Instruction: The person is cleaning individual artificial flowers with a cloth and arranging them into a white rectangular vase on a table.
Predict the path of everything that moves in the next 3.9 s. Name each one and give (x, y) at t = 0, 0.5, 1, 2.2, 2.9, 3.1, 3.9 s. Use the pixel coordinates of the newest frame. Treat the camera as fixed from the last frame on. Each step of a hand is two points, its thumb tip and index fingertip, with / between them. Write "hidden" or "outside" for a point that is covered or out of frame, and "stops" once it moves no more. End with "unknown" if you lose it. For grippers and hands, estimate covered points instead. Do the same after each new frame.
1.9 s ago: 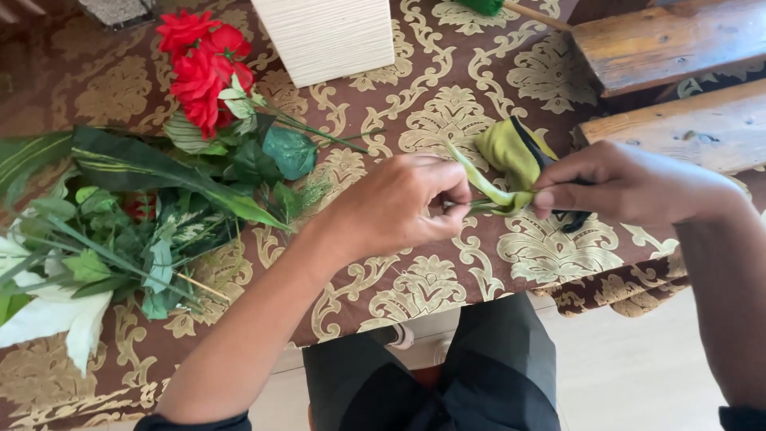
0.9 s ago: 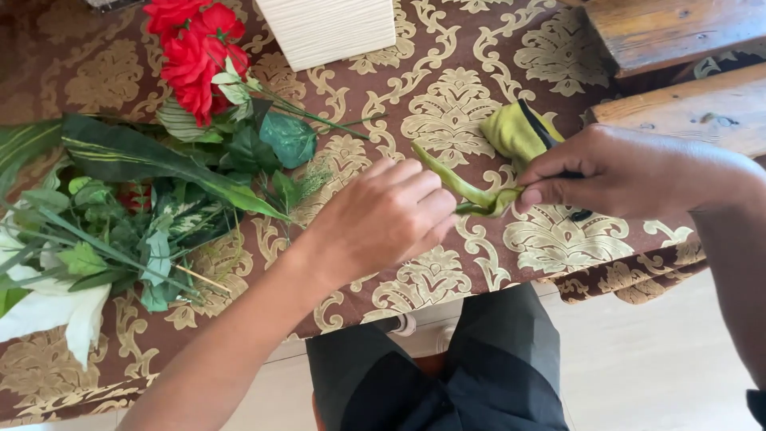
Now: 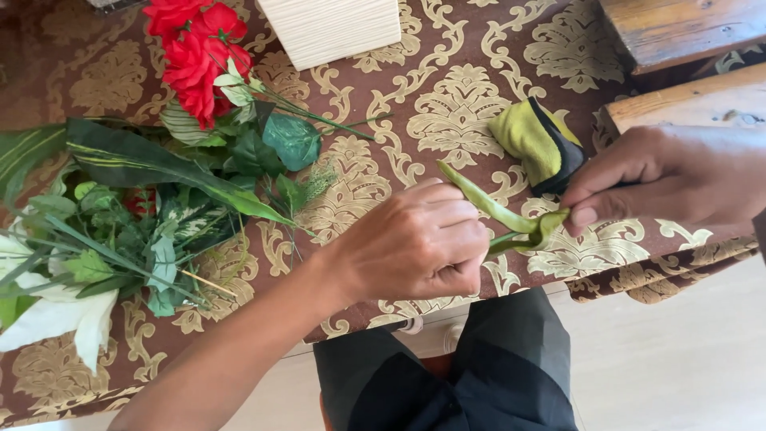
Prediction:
green artificial bud stem: (563, 217) (621, 168) (647, 155) (673, 137) (571, 152) (514, 161) (463, 158)
thin bare wire stem: hidden (478, 205) (410, 200) hidden (466, 143) (390, 139) (390, 139)
left hand: (474, 249)/(465, 256) (432, 239)/(416, 250) (384, 213)/(380, 220) (259, 74)/(275, 80) (426, 116)/(409, 105) (505, 155)/(511, 158) (455, 125)/(463, 122)
right hand: (578, 219)/(557, 236) (631, 181)/(611, 197) (664, 165)/(641, 171) (686, 152)/(641, 160) (572, 162)/(559, 158) (514, 171)/(511, 168) (467, 172)/(467, 177)

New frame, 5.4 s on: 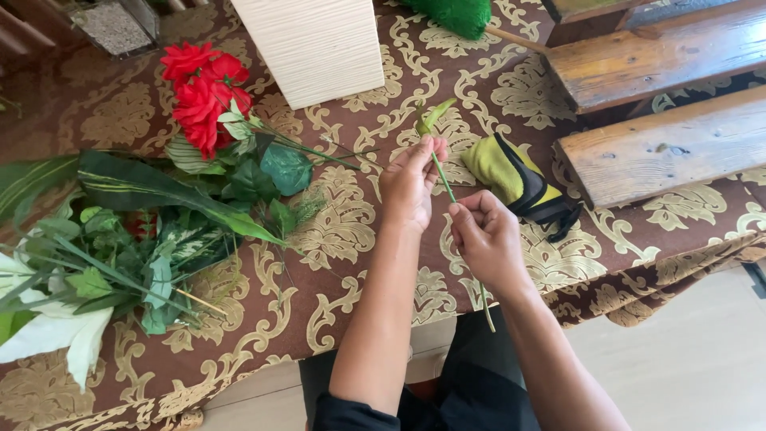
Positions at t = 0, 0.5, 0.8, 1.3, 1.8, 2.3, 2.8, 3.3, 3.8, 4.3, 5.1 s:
green artificial bud stem: (445, 182) (439, 160) (448, 161) (437, 155) (440, 172) (436, 186) (434, 186) (433, 199) (419, 203) (406, 199) (401, 164)
left hand: (428, 137)/(434, 140) (418, 112)/(440, 124) (420, 100)/(415, 108) (424, 123)/(444, 120) (420, 154)/(443, 147) (436, 174)/(457, 171) (437, 180)/(453, 173) (409, 187)/(404, 173) (394, 181)/(400, 180) (388, 187)/(388, 171) (390, 148)/(403, 143)
right hand: (452, 204)/(450, 208) (459, 196)/(447, 204) (454, 173)/(445, 184) (443, 169)/(428, 178) (451, 182)/(433, 194) (444, 184)/(429, 200) (447, 193)/(433, 207) (434, 200)/(433, 200) (421, 201)/(420, 204) (413, 206)/(411, 205) (409, 162)/(396, 181)

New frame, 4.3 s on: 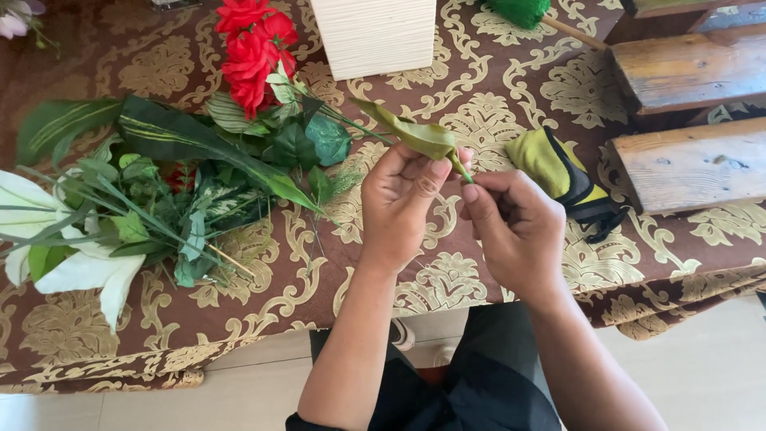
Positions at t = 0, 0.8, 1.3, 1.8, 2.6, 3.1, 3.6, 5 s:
green artificial bud stem: (466, 177) (459, 143) (450, 115) (444, 114) (421, 114) (360, 101) (385, 92) (453, 161)
yellow-green cloth with black trim: (560, 174) (560, 174) (560, 174) (560, 174) (560, 174) (560, 174) (560, 174) (528, 90)
left hand: (452, 162)/(452, 146) (453, 124)/(465, 121) (439, 100)/(450, 92) (436, 97)/(445, 90) (412, 102)/(418, 93) (324, 82)/(329, 78) (396, 109)/(401, 103) (445, 173)/(446, 185)
right hand: (469, 186)/(467, 185) (465, 141)/(448, 160) (453, 122)/(456, 121) (456, 117)/(441, 133) (428, 116)/(424, 128) (407, 125)/(404, 131) (415, 134)/(412, 135) (533, 106)/(509, 85)

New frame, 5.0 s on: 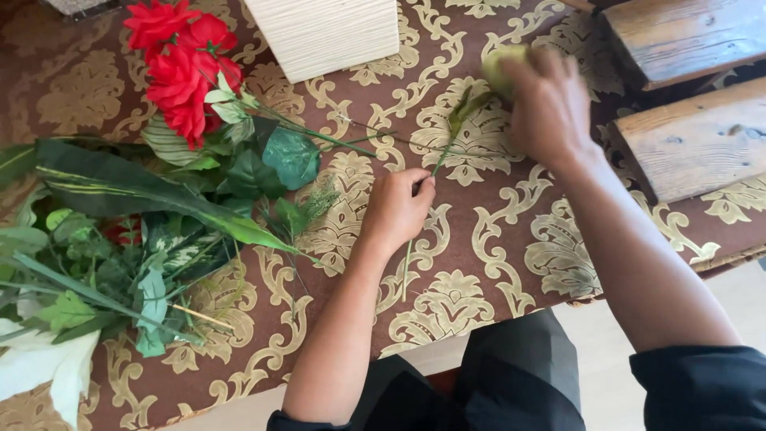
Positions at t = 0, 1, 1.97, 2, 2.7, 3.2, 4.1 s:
green artificial bud stem: (438, 165) (434, 161) (430, 147) (430, 144) (420, 123) (380, 117) (326, 110)
yellow-green cloth with black trim: (512, 72) (516, 75) (514, 87) (520, 84) (469, 149) (400, 174) (385, 196)
left hand: (430, 180)/(434, 193) (431, 182)/(430, 175) (427, 168)/(434, 171) (427, 168)/(434, 169) (415, 148)/(422, 137) (384, 136)/(390, 122) (347, 131)/(360, 121)
right hand: (521, 91)/(491, 70) (518, 93)/(496, 77) (529, 96)/(521, 53) (533, 95)/(527, 49) (481, 149)/(471, 117) (421, 197)/(400, 165) (410, 224)/(387, 190)

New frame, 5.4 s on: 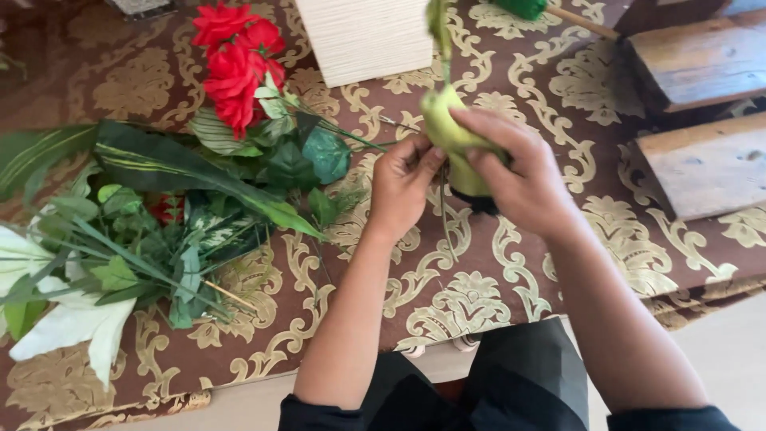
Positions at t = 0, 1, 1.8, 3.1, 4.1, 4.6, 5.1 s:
green artificial bud stem: (446, 90) (459, 119) (443, 114) (463, 128) (455, 103) (465, 121) (457, 120)
yellow-green cloth with black trim: (458, 141) (497, 138) (470, 180) (477, 187) (459, 139) (480, 173) (486, 187)
left hand: (444, 153)/(450, 146) (453, 148)/(455, 138) (436, 140)/(440, 139) (452, 159)/(453, 151) (462, 167)/(464, 166) (437, 113)/(432, 110) (445, 92)/(438, 115)
right hand: (479, 151)/(456, 113) (530, 104)/(517, 91) (489, 170)/(504, 112) (512, 145)/(524, 113) (480, 123)/(454, 120) (470, 137)/(452, 148) (467, 159)/(449, 168)

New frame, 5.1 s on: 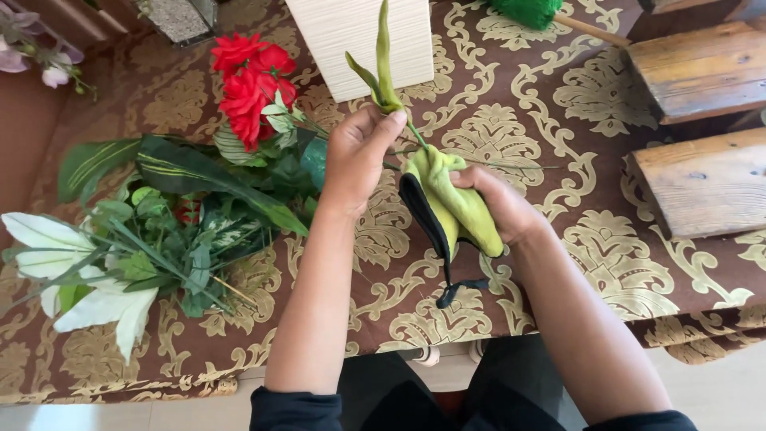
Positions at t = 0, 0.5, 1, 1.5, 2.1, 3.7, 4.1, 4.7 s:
green artificial bud stem: (419, 138) (435, 140) (411, 123) (342, 95) (250, 73) (435, 172) stops
yellow-green cloth with black trim: (450, 201) (453, 195) (449, 203) (442, 215) (455, 204) (567, 160) (587, 148) (560, 128)
thin bare wire stem: (479, 163) (479, 163) (479, 163) (479, 163) (479, 163) (381, 74) (303, 65) (426, 146)
left hand: (410, 112)/(405, 133) (442, 131)/(440, 134) (422, 119)/(427, 127) (315, 57)/(324, 64) (251, 56)/(271, 63) (353, 60)/(355, 54) outside (430, 151)/(444, 97)
right hand: (439, 173)/(427, 181) (443, 162)/(436, 180) (436, 169)/(432, 182) (440, 185)/(422, 199) (473, 173)/(441, 184) (599, 134)/(581, 147) (636, 133)/(620, 124) (626, 96)/(596, 92)

